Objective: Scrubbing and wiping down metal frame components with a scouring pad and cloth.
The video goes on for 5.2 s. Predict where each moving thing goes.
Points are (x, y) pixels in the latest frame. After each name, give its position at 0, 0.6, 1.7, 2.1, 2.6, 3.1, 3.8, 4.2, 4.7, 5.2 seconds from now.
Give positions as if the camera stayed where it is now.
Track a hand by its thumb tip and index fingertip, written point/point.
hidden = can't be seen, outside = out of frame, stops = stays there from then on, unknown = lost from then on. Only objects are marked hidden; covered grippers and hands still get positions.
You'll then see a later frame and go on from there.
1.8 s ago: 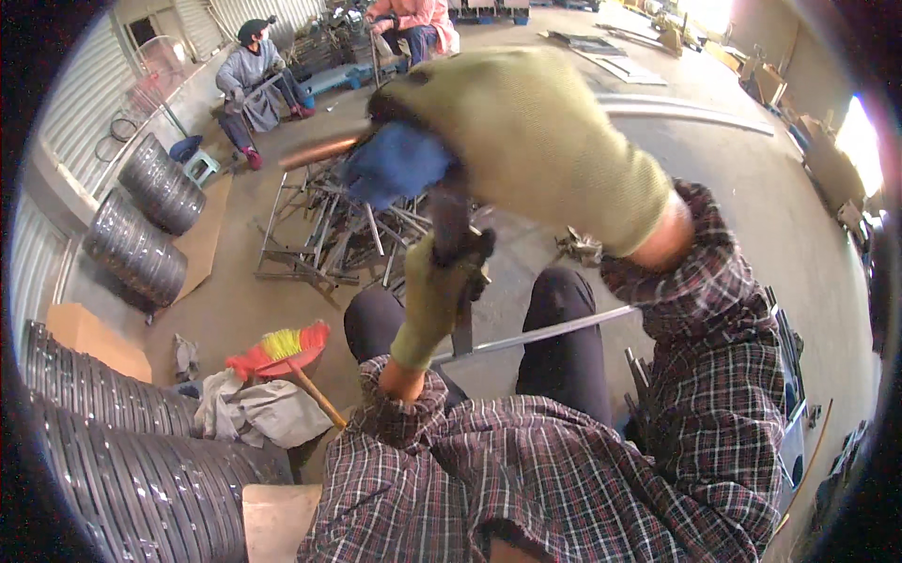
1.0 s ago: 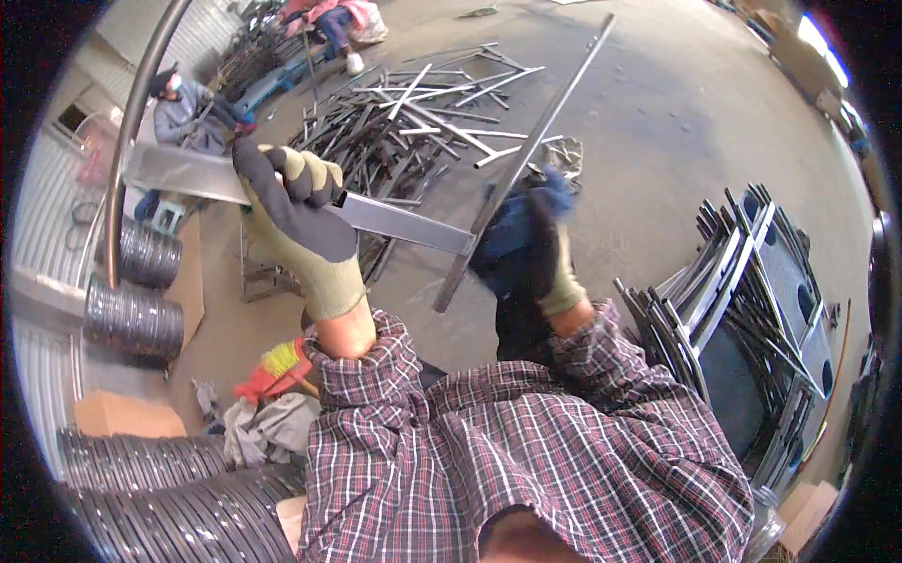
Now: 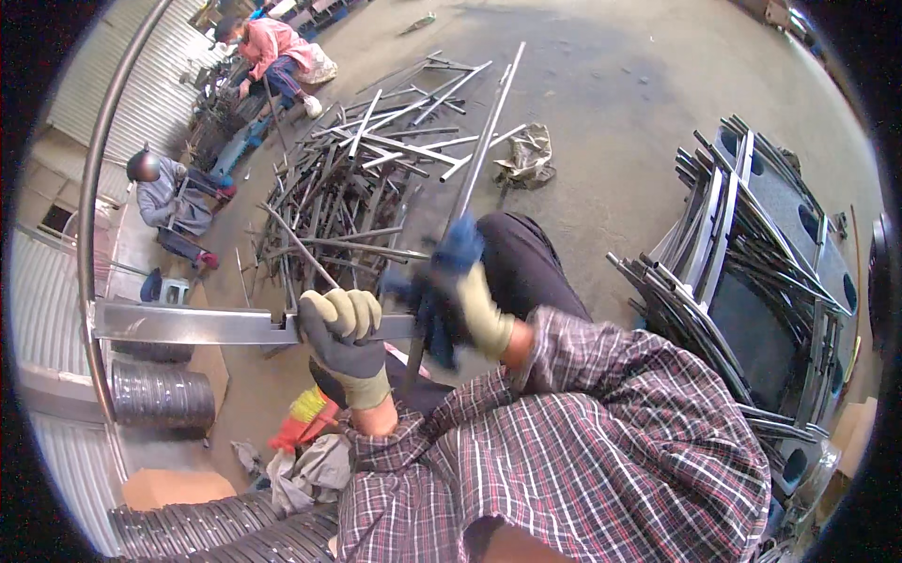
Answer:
blue cloth: (440, 281) (444, 309) (603, 161) (599, 152) (603, 152) (446, 276) (416, 346) (383, 296) (408, 329) (428, 375)
H-shaped metal frame: (261, 327) (263, 352) (237, 425) (246, 425) (235, 432) (272, 408) (217, 384) (217, 372) (216, 365) (208, 371)
left hand: (299, 310)/(328, 332) (300, 338)/(332, 360) (260, 430)/(290, 447) (269, 426)/(300, 442) (268, 439)/(301, 443) (311, 380)/(344, 393) (178, 382)/(229, 395) (187, 373)/(238, 371) (182, 367)/(229, 368) (179, 372)/(226, 374)
right hand: (433, 248)/(441, 227) (447, 252)/(445, 243) (641, 121)/(623, 95) (591, 132)/(586, 137) (615, 109)/(598, 98) (420, 252)/(431, 232) (395, 357)/(354, 363) (363, 335)/(350, 283) (378, 350)/(358, 332) (402, 353)/(387, 375)

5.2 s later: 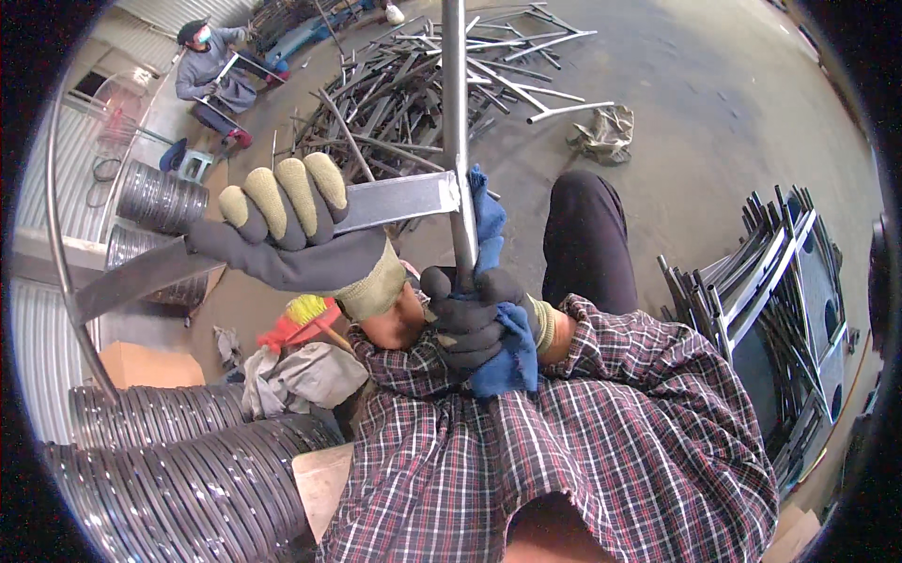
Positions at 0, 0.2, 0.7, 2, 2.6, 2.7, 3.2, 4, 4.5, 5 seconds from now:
blue cloth: (500, 310) (483, 242) (477, 303) (741, 277) (716, 354) (716, 362) (707, 378) (703, 389) (701, 378) (693, 392)
H-shaped metal frame: (240, 236) (244, 237) (258, 244) (447, 209) (705, 179) (725, 199) (741, 257) (749, 274) (752, 268) (745, 275)
left hand: (199, 230)/(262, 245) (206, 228)/(267, 236) (232, 215)/(295, 241) (509, 228)/(506, 268) (738, 180)/(739, 197) (750, 204)/(749, 221) (770, 259)/(759, 272) (743, 274)/(741, 264) (722, 282)/(720, 285) (714, 307)/(714, 306)
right hand: (479, 277)/(454, 296) (439, 287)/(434, 258) (489, 283)/(472, 240) (774, 260)/(757, 255) (741, 341)/(738, 316) (742, 353)/(737, 331) (732, 374)/(732, 358) (735, 372)/(729, 365) (730, 366)/(727, 361) (717, 375)/(711, 368)

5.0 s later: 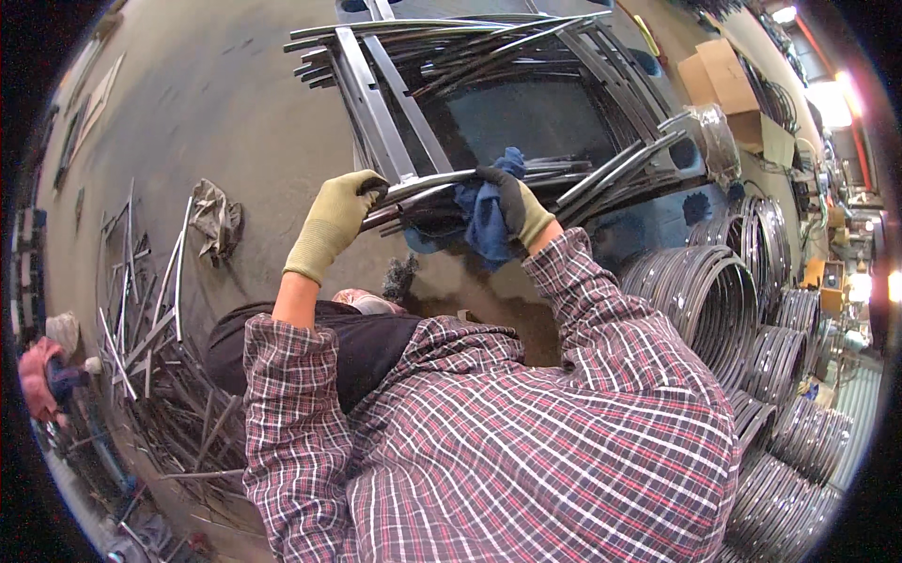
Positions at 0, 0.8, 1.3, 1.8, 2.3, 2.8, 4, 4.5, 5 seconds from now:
blue cloth: (489, 211) (428, 128) (250, 189) (279, 420) (276, 413) (274, 412) (164, 380) (192, 373) (183, 347)
H-shaped metal frame: (152, 331) (152, 331) (152, 331) (152, 331) (152, 331) (145, 336) (130, 448) (153, 431) (142, 397)
H-shaped metal frame: (116, 355) (116, 355) (116, 355) (116, 355) (116, 355) (116, 355) (116, 355) (118, 407) (127, 394)
left hand: (378, 191)/(379, 186) (439, 173)/(433, 171) (259, 253)/(250, 245) (252, 464)/(256, 470) (210, 385)/(205, 384) (187, 303)/(196, 295) (149, 445)/(145, 427) (159, 460)/(155, 473) (167, 456)/(168, 465)
right hand: (481, 173)/(468, 181) (434, 126)/(427, 130) (230, 190)/(225, 187) (278, 403)/(263, 412) (277, 397)/(263, 402) (279, 396)/(260, 402) (158, 373)/(139, 375) (189, 368)/(182, 374) (181, 344)/(174, 345)

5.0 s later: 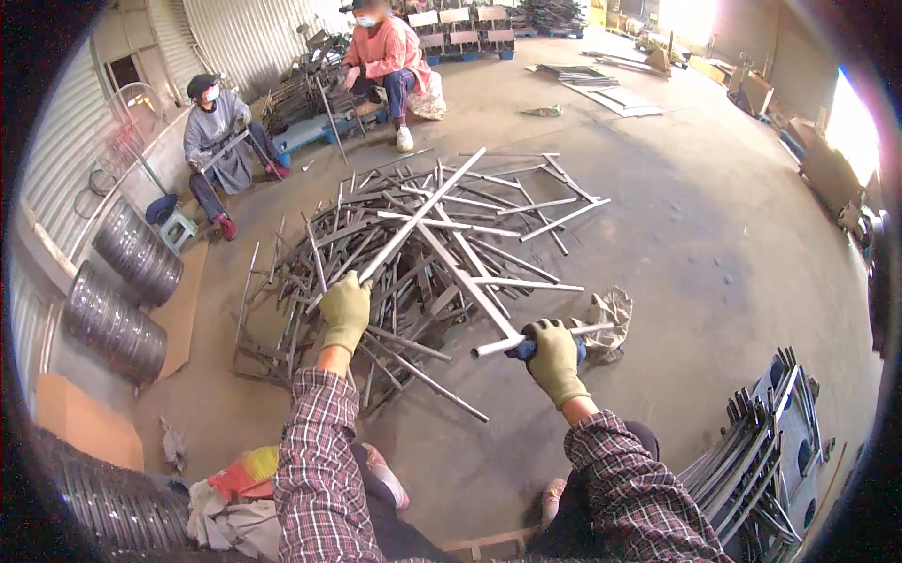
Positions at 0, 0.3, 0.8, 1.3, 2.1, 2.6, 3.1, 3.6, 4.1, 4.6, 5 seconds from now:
blue cloth: (528, 348) (569, 309) (593, 217) (587, 190) (624, 285) (727, 274) (678, 335) (582, 377) (593, 383) stops
H-shaped metal frame: (467, 281) (498, 240) (521, 163) (519, 147) (566, 215) (679, 303) (614, 391) (498, 328) (517, 329) (509, 327) (500, 328)
H-shaped metal frame: (420, 215) (410, 202) (415, 198) (402, 185) (461, 225) hidden hidden hidden hidden hidden hidden
left hand: (369, 283)/(355, 278) (358, 265)/(344, 267) (364, 264)/(350, 264) (355, 242)/(340, 242) (453, 286)/(443, 258) (296, 335)/(277, 308) (297, 356)/(277, 321) (371, 357)/(379, 372) (388, 362)/(395, 367) (371, 356)/(382, 366) (361, 365)/(370, 368)
right hand: (531, 345)/(528, 335) (575, 292)/(578, 279) (593, 180)/(597, 182) (586, 159)/(590, 159) (633, 269)/(640, 256) (737, 250)/(737, 236) (691, 296)/(685, 281) (595, 338)/(593, 336) (602, 348)/(603, 335) (600, 344)/(597, 341) (600, 340)/(597, 338)

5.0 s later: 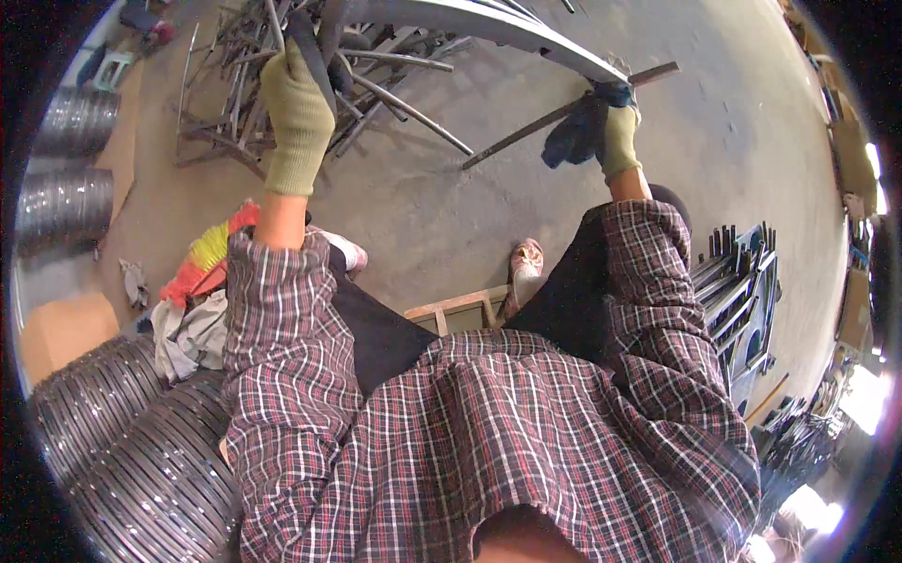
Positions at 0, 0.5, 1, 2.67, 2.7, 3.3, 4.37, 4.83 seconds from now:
blue cloth: (581, 131) (611, 100) (717, 49) (700, 61) (691, 64) (613, 129) (662, 82) (693, 19)
H-shaped metal frame: (486, 24) (470, 9) outside outside outside (552, 27) outside outside
left hand: (292, 41)/(308, 59) (249, 63)/(288, 68) (262, 75)/(295, 56) (229, 69)/(263, 54) (220, 67)/(253, 52) (338, 30)/(362, 50) (199, 78)/(231, 58) (186, 86)/(222, 58)
right hand: (600, 94)/(595, 92) (632, 75)/(626, 68) (745, 14)/outside (731, 29)/(714, 7) (722, 30)/(708, 8) (640, 100)/(632, 103) (683, 43)/(665, 40) outside

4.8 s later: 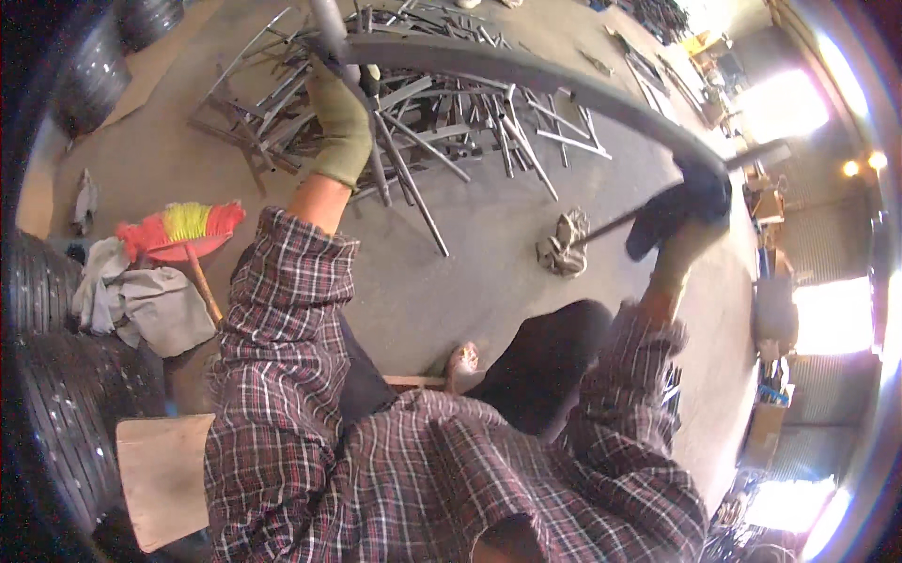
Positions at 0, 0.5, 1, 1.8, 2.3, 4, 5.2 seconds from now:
blue cloth: (676, 204) (623, 238) (583, 256) (544, 269) (579, 259) (584, 235) (606, 444)
H-shaped metal frame: (543, 77) (571, 150) (528, 152) (537, 193) (544, 188) (510, 200) (478, 180)
left hand: (327, 54)/(364, 59) (407, 79)/(406, 86) (397, 73)/(386, 79) (484, 112)/(461, 114) (449, 79)/(466, 101) (371, 138)/(359, 102) (372, 117)/(370, 126)
right hand: (699, 179)/(690, 167) (656, 221)/(655, 214) (608, 234)/(601, 228) (569, 248)/(566, 250) (602, 242)/(597, 238) (598, 221)/(603, 219) (607, 434)/(630, 422)

